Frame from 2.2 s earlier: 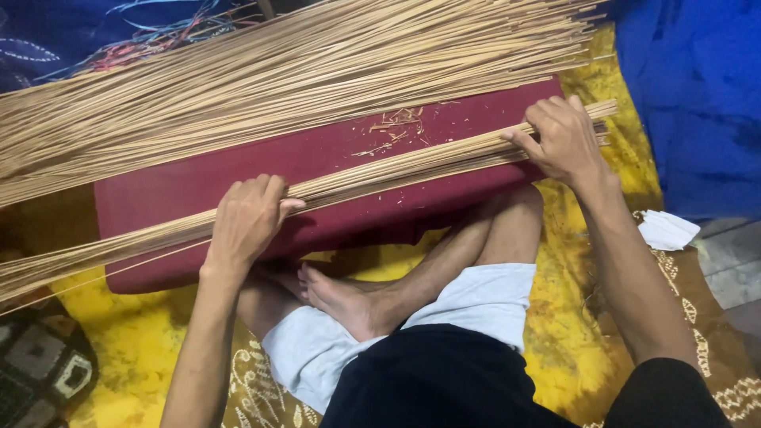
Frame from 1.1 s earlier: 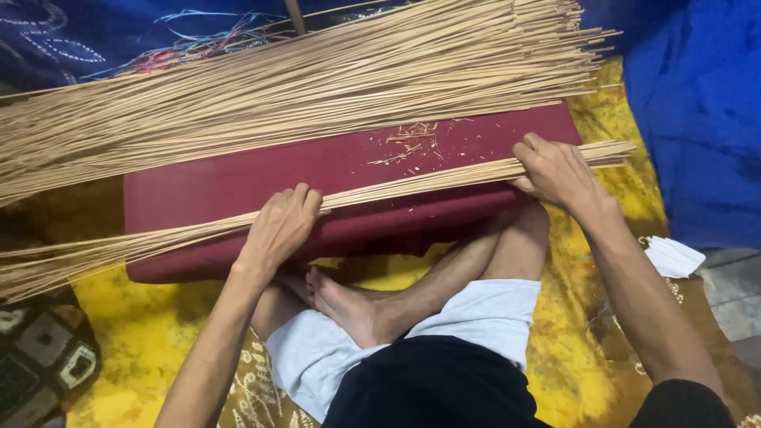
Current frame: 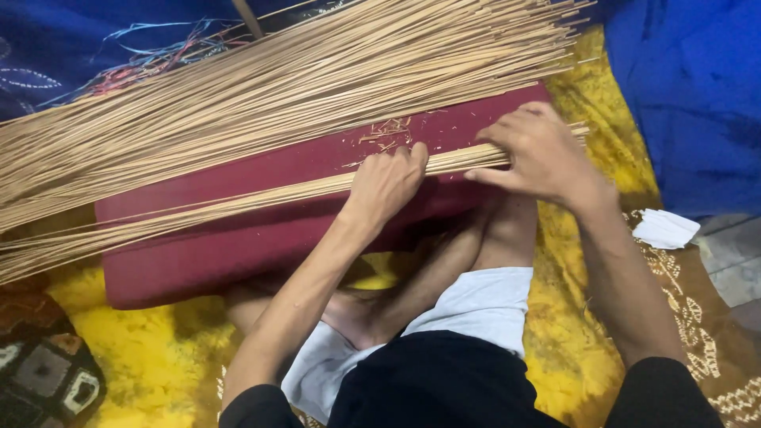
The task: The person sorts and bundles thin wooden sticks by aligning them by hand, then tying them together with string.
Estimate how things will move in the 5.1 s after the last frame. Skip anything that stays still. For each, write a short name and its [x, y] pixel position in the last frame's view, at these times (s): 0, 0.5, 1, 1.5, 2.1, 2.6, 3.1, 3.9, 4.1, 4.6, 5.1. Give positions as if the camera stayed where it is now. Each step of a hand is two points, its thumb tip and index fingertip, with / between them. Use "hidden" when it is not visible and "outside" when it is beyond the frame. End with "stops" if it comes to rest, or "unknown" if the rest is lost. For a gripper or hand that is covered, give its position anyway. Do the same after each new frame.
small bundle of thin wooden sticks: [276, 197] [260, 203] [262, 201] [245, 209] [249, 208] [248, 206] [246, 202] [250, 204] stops
left hand: [411, 163]/[408, 163] [400, 160]/[398, 168] [413, 157]/[411, 164] [416, 171]/[412, 169] [420, 159]/[420, 161] [416, 165]/[416, 169] [417, 160]/[417, 164] [421, 162]/[416, 171] [430, 163]/[418, 175] [437, 164]/[423, 176] [434, 163]/[430, 175]
right hand: [472, 172]/[480, 139] [648, 94]/[560, 70] [613, 103]/[510, 93] [566, 113]/[503, 102] [481, 162]/[496, 166] [494, 167]/[507, 165] [481, 168]/[484, 143] [616, 110]/[522, 58] [618, 101]/[517, 50] [598, 91]/[497, 42] [606, 111]/[522, 46]

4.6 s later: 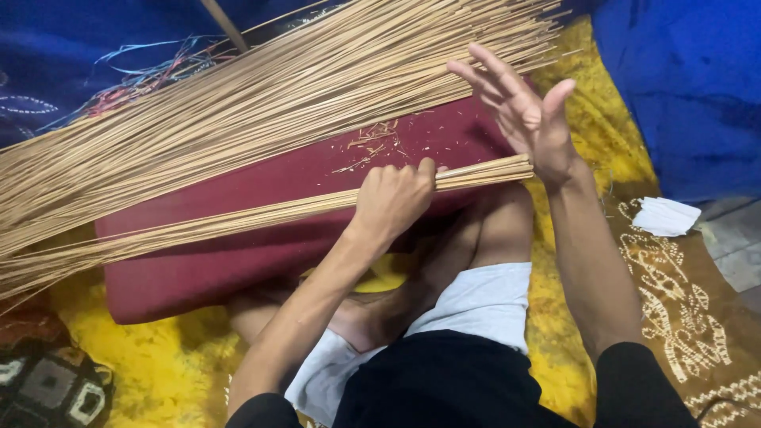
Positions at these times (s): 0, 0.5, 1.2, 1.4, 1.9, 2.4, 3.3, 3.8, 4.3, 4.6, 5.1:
left hand: [426, 166]/[413, 178] [423, 165]/[419, 176] [419, 167]/[422, 170] [427, 162]/[430, 158] [418, 157]/[421, 160] [418, 163]/[414, 170] [403, 156]/[407, 161] [404, 161]/[411, 164] [405, 163]/[412, 166] [410, 162]/[415, 164] [309, 163]/[313, 149]
right hand: [571, 86]/[473, 43] [582, 106]/[500, 45] [488, 167]/[497, 164] [489, 164]/[499, 162] [479, 163]/[501, 159] [481, 173]/[503, 168] [491, 173]/[490, 163] [462, 171]/[465, 170] [489, 166]/[521, 93] [474, 166]/[475, 145] [483, 145]/[493, 158]

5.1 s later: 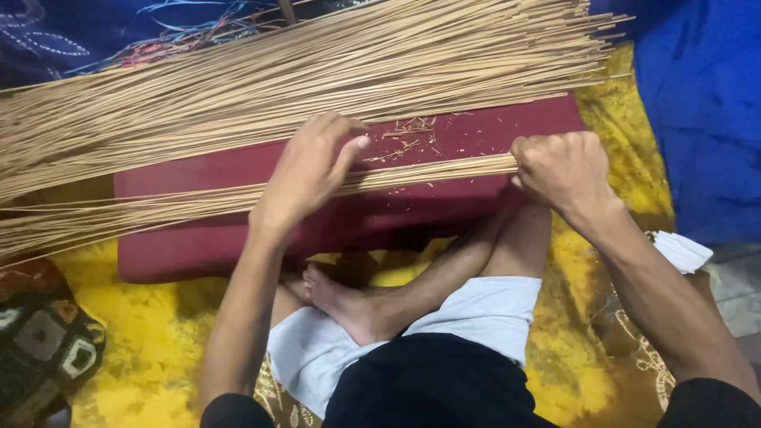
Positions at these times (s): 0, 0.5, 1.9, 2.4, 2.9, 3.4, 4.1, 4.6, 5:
left hand: [359, 142]/[363, 129] [365, 170]/[370, 162] [433, 197]/[427, 142] [484, 150]/[482, 153] [466, 161]/[460, 161] [482, 170]/[476, 174] [490, 170]/[482, 174] [477, 171]/[477, 172] [487, 160]/[481, 163]
right hand: [528, 152]/[535, 167] [534, 159]/[542, 160] [527, 160]/[545, 165] [520, 172]/[536, 163] [516, 186]/[510, 137] [675, 103]/[571, 44] [669, 113]/[542, 80] [537, 199]/[532, 153] [521, 188]/[539, 193]

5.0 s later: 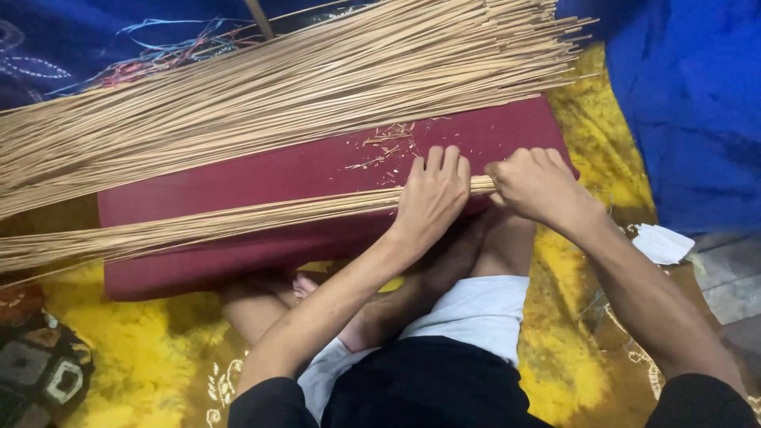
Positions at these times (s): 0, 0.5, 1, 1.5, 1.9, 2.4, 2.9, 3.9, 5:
small bundle of thin wooden sticks: [240, 220] [243, 218] [248, 217] [245, 217] [242, 217] [241, 237] [239, 232] [241, 237] [242, 238]
left hand: [459, 165]/[453, 168] [452, 165]/[447, 176] [462, 174]/[458, 182] [454, 172]/[450, 177] [441, 176]/[442, 169] [284, 218]/[259, 227] [295, 226]/[265, 220] [287, 226]/[268, 222] [283, 217]/[268, 223]
right hand: [495, 189]/[513, 193] [499, 194]/[498, 177] [603, 109]/[532, 51] [567, 126]/[561, 79] [499, 175]/[504, 166] [490, 190]/[525, 157] [494, 160]/[527, 161] [514, 150]/[528, 157] [514, 148]/[522, 146]

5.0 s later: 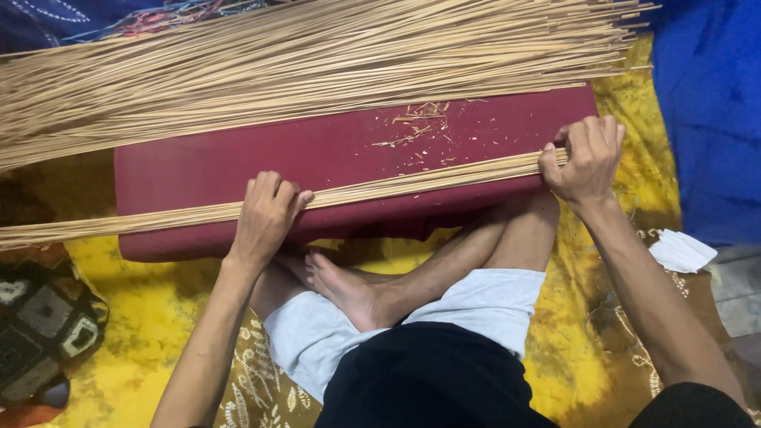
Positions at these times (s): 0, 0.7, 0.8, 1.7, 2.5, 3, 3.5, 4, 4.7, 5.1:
piece of blue string: hidden hidden hidden hidden [99, 12] outside outside [254, 44] [486, 122] [506, 131]
left hand: [308, 191]/[293, 196] [293, 180]/[289, 182] [292, 180]/[287, 181] [166, 88]/[162, 82] [154, 16]/outside outside outside [141, 78]/[153, 69] [432, 132]/[431, 147] [399, 133]/[388, 153]
right hand: [553, 141]/[562, 140] [551, 136]/[558, 137] [550, 135]/[559, 133] [291, 46]/[282, 29] outside outside outside [362, 7]/[348, 14] [554, 103]/[542, 106] [629, 120]/[621, 115]

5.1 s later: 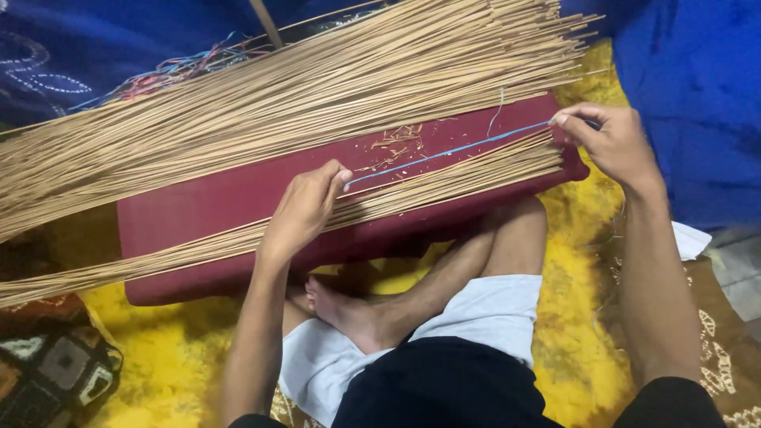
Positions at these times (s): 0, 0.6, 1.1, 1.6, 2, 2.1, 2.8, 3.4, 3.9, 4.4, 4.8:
small bundle of thin wooden sticks: [264, 237] [264, 237] [248, 251] [255, 255] [261, 246] [262, 239] [264, 237] [263, 238] [243, 231] [243, 235] [247, 236]
piece of blue string: [449, 152] [474, 115] [476, 119] [470, 124] stops
left hand: [348, 172]/[343, 191] [350, 178]/[336, 186] [324, 246]/[309, 199] [315, 251]/[306, 229] [310, 238]/[301, 227] [308, 235]/[298, 223] [296, 235]/[294, 231] [392, 194]/[391, 192] [396, 182]/[397, 186] [394, 182]/[390, 192] [413, 187]/[409, 195]
right hand: [560, 123]/[553, 120] [547, 120]/[545, 109] [543, 119]/[541, 99] [470, 199]/[454, 169] [468, 202]/[470, 173] [463, 196]/[469, 170] [476, 189]/[465, 170] [458, 191]/[461, 176] [458, 174]/[463, 168] [618, 102]/[546, 84] [602, 111]/[496, 80]

